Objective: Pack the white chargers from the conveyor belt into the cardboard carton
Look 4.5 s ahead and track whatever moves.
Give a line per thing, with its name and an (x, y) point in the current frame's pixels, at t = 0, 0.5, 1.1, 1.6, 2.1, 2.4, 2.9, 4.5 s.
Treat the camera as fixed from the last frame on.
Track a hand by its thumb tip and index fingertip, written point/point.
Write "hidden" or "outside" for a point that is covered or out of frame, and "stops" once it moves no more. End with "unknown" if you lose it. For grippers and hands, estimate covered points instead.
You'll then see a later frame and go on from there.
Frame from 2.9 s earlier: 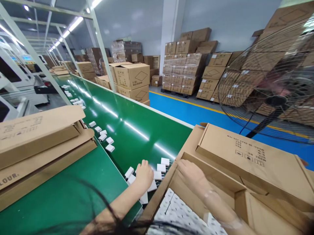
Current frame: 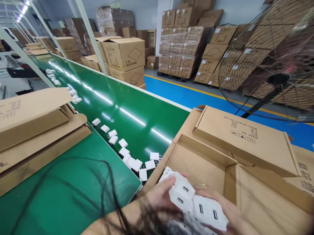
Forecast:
white USB charger: (155, 156) (155, 156) (155, 156) (156, 149) (167, 193) (168, 193) (186, 158) hidden
white USB charger: hidden hidden hidden (151, 158) (155, 176) (159, 193) (177, 161) hidden

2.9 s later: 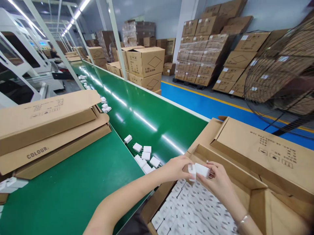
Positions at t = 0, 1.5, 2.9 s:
left hand: (193, 182)/(193, 171) (145, 160)/(144, 148) unknown
right hand: (200, 173)/(201, 170) (158, 176)/(157, 170) (170, 152)/(172, 148)

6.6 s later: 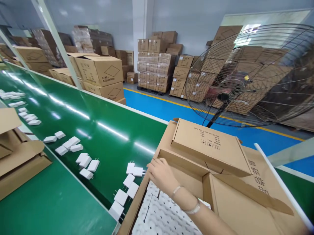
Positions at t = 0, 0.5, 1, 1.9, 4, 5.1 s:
pair of white chargers: (134, 170) (136, 167) (136, 162) (166, 209) hidden hidden
pair of white chargers: hidden hidden (130, 177) (141, 187) hidden hidden
right hand: (148, 173)/(150, 173) (137, 171)/(137, 166) (135, 168)/(136, 164) (158, 221)/(157, 200) unknown

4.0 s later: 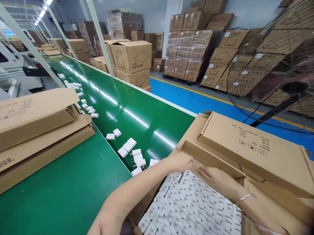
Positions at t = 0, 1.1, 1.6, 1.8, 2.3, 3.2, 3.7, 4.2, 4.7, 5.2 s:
white USB charger: hidden (161, 192) (158, 177) (175, 159) hidden hidden hidden hidden hidden hidden
white USB charger: hidden (181, 193) (181, 188) (192, 162) (183, 166) hidden hidden hidden hidden hidden
pair of white chargers: hidden hidden hidden hidden hidden (142, 154) (143, 146) (156, 156) (152, 150) (172, 189)
pair of white chargers: hidden hidden hidden hidden hidden (156, 152) (160, 162) (164, 151) (163, 149) (199, 196)
left hand: (187, 163)/(188, 164) (151, 194)/(157, 187) (154, 180)/(159, 173) (173, 158)/(174, 153) (180, 163)/(179, 164) (138, 157)/(143, 156) (142, 151)/(143, 147) (153, 162)/(156, 157) (149, 153)/(152, 149) (175, 201)/(178, 184)

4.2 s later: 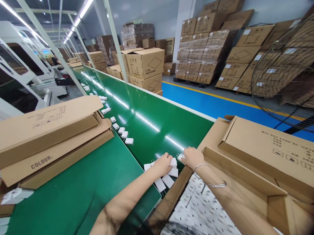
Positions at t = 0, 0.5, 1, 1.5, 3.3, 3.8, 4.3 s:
pair of white chargers: (173, 162) (168, 155) (198, 200) (204, 218) hidden hidden hidden
pair of white chargers: (182, 157) (180, 156) (228, 212) (230, 225) hidden hidden hidden
left hand: (170, 169)/(173, 163) (165, 158)/(168, 155) (203, 215)/(205, 195) outside/(215, 214) (207, 169)/(212, 171) unknown
right hand: (180, 158)/(182, 156) (175, 154)/(177, 151) (233, 203)/(216, 199) (232, 212)/(222, 209) (257, 202)/(248, 199) (169, 168)/(172, 166) (165, 166)/(168, 164)

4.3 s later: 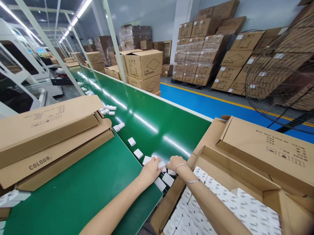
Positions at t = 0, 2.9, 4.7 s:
left hand: (159, 171)/(161, 163) (217, 165)/(216, 164) (201, 166)/(206, 165)
right hand: (165, 165)/(168, 163) (222, 172)/(217, 166) (209, 166)/(207, 163)

